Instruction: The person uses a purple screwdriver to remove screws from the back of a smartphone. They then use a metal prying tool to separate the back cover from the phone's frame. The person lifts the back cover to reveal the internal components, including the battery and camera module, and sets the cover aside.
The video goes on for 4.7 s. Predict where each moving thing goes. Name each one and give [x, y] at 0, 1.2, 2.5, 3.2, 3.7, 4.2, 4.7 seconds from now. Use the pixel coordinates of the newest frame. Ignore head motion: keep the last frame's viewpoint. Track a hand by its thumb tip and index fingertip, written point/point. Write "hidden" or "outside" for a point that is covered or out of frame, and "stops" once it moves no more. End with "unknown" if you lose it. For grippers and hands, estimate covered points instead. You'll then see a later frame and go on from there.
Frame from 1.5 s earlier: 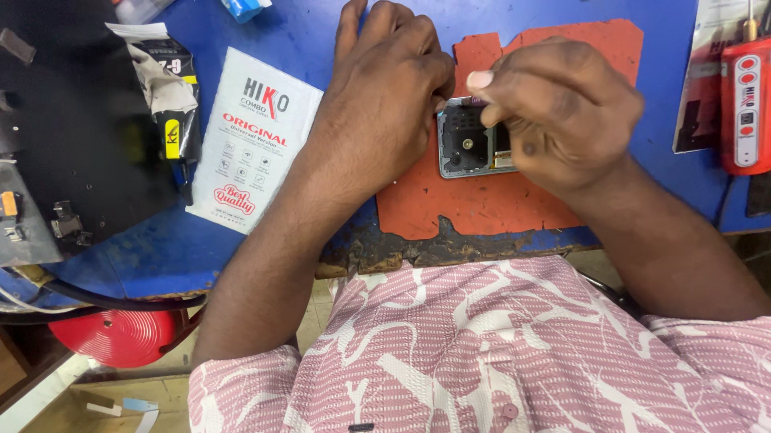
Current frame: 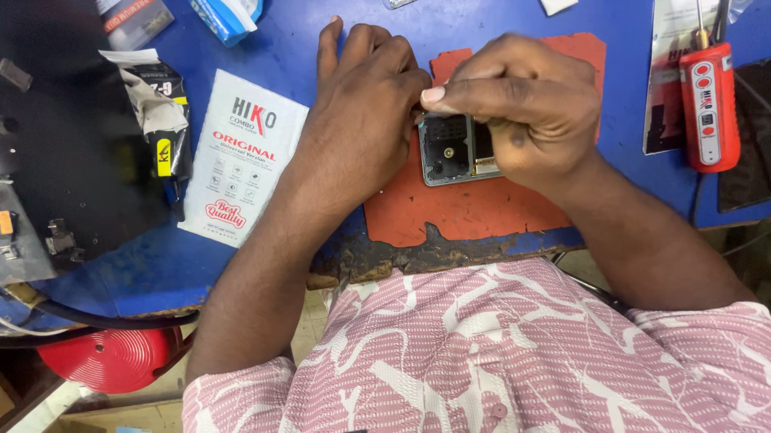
opened teal smartphone: [496, 142] [487, 139] [485, 138] [475, 141] [479, 141] [483, 141] [497, 138]
purple screwdriver-like tool: hidden hidden [507, 71] [465, 86] [438, 95] hidden hidden
left hand: [416, 109]/[424, 96] [408, 107]/[419, 108] [386, 18]/[381, 20] [410, 114]/[408, 105] [407, 117]/[408, 105] [404, 114]/[411, 106] [400, 126]/[412, 103]
right hand: [478, 93]/[437, 95] [454, 100]/[439, 88] [500, 59]/[523, 32] [424, 123]/[417, 120] [465, 71]/[452, 80] [454, 106]/[416, 117] [457, 109]/[409, 115]

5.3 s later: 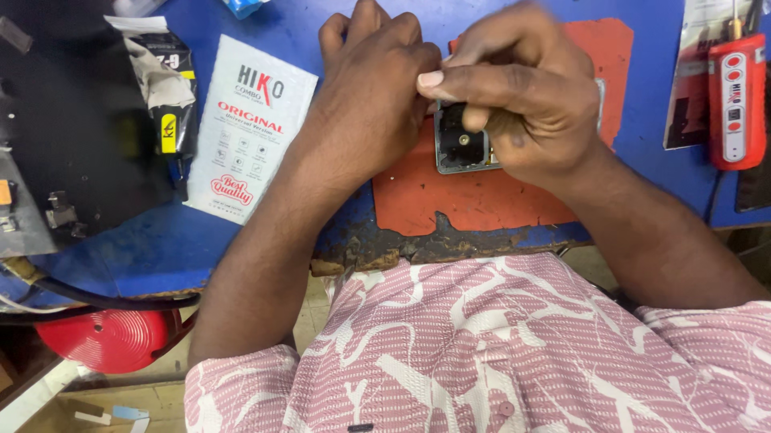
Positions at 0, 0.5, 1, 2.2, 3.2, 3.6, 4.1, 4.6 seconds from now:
opened teal smartphone: [516, 126] [499, 128] [505, 128] [512, 125] stops
purple screwdriver-like tool: hidden [450, 94] [466, 91] [573, 18] [567, 9] [563, 24] [465, 145] [490, 145]
left hand: [423, 97]/[429, 82] [429, 96]/[431, 78] [423, 94]/[422, 87] [442, 19]/[445, 5] [428, 41]/[431, 35] [402, 33]/[402, 23] unknown
right hand: [463, 88]/[434, 86] [450, 81]/[438, 72] [483, 72]/[477, 60] outside outside outside/[631, 2] [481, 119]/[478, 127] [454, 155]/[449, 160]

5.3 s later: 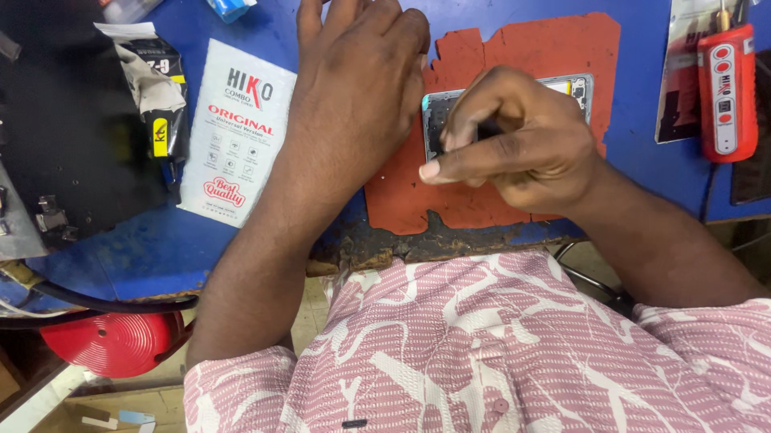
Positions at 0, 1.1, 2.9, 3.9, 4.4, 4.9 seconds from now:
purple screwdriver-like tool: hidden hidden [516, 91] [453, 176] hidden hidden
left hand: [411, 58]/[415, 50] [411, 61]/[415, 51] [425, 32]/[420, 23] [416, 88]/[429, 86] [427, 95]/[432, 91] [429, 96]/[433, 90]
right hand: [465, 156]/[437, 169] [479, 149]/[431, 159] [507, 87]/[521, 66] [429, 200]/[411, 200] [433, 191]/[409, 198] [434, 197]/[406, 201]

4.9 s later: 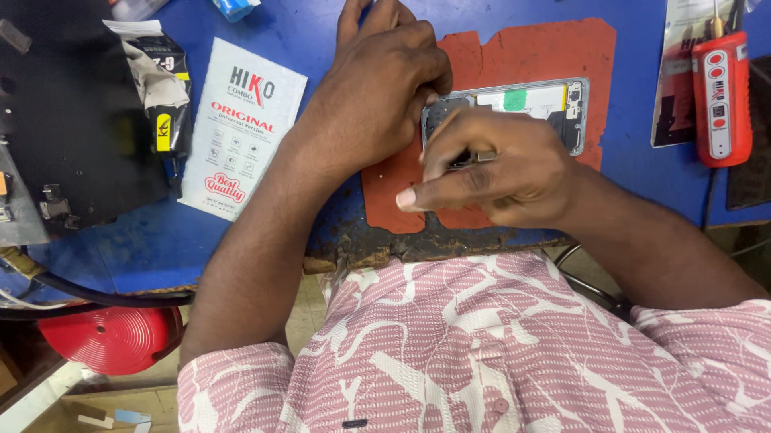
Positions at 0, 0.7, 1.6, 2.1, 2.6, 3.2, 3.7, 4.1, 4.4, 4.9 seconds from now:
opened teal smartphone: [506, 121] [506, 121] [502, 128] [491, 125] [491, 125] [494, 127] [504, 125] [506, 124] [502, 117] [663, 49]
purple screwdriver-like tool: hidden hidden [549, 95] [582, 49] [531, 101] [463, 155] hidden hidden hidden hidden
left hand: [431, 97]/[436, 92] [432, 96]/[436, 92] [451, 86]/[459, 73] [415, 27]/[417, 23] [428, 56]/[431, 46] [420, 92]/[432, 93] [384, 64]/[399, 44] [442, 186]/[472, 97] [451, 166]/[456, 105] [459, 161]/[447, 119]
right hand: [435, 197]/[408, 201] [435, 192]/[408, 201] [554, 82]/[556, 59] [565, 68]/[581, 45] [522, 88]/[533, 74] [511, 126]/[486, 131] [599, 76]/[588, 73] [594, 66]/[593, 66] [522, 118]/[529, 72] [579, 84]/[573, 49]

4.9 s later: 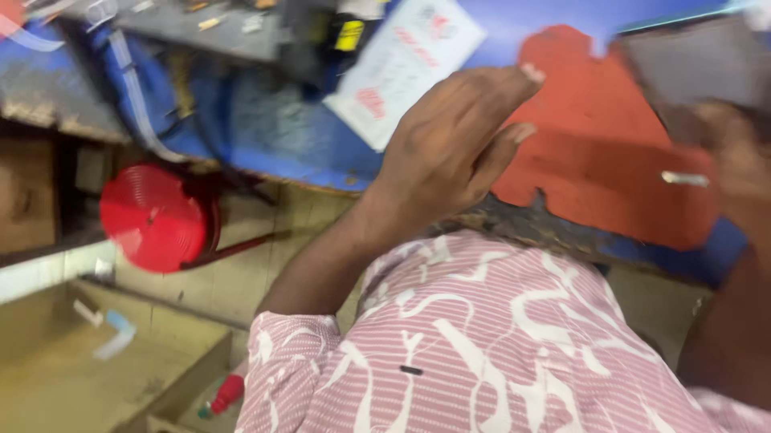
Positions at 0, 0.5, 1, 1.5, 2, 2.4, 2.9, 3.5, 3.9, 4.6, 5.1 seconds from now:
opened teal smartphone: [696, 75] [616, 79] [503, 86] [431, 110] [338, 125] [342, 124] [339, 126] [342, 130] [358, 132] [437, 134] [461, 144]
left hand: [516, 128]/[520, 80] [43, 16]/[33, 35] [93, 167]/[86, 162] [163, 165]/[149, 158] [173, 166]/[170, 160] [191, 165]/[181, 160] [187, 168]/[177, 164] [198, 176]/[181, 172] [229, 166]/[221, 154] [329, 152]/[327, 141] [386, 125]/[383, 116]
right hand: [622, 88]/[623, 53] [624, 96]/[570, 45] [491, 97]/[437, 54] [416, 130]/[422, 110] [339, 137]/[322, 114] [345, 137]/[327, 113] [345, 140]/[327, 110] [346, 142]/[324, 115] [354, 142]/[320, 114] [449, 145]/[427, 105] [475, 154]/[460, 106]

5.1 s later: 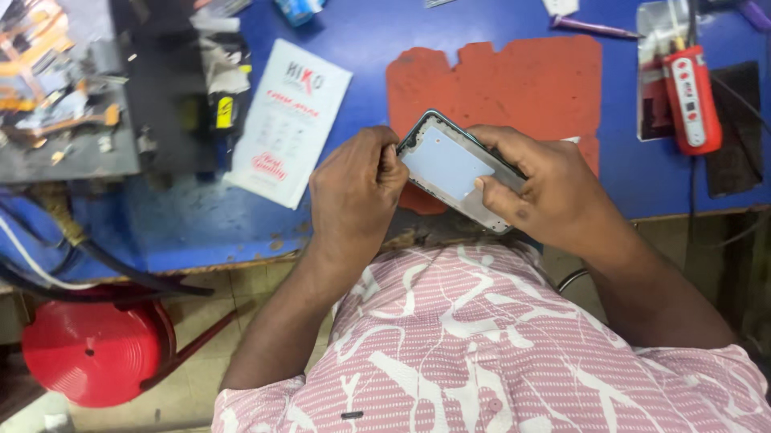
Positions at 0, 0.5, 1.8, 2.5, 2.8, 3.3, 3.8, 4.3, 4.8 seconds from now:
opened teal smartphone: [464, 172] [499, 178] [556, 140] [489, 126] [490, 125] [489, 128] [502, 135] [514, 136] [513, 140]
left hand: [394, 149]/[392, 141] [430, 132]/[432, 122] unknown
right hand: [480, 186]/[469, 138] [519, 194]/[503, 143] [573, 169]/[594, 119] [561, 198]/[590, 153] [553, 193]/[593, 155] [542, 191]/[579, 166] [547, 185]/[582, 154] [550, 164]/[586, 128] [546, 179]/[589, 139]

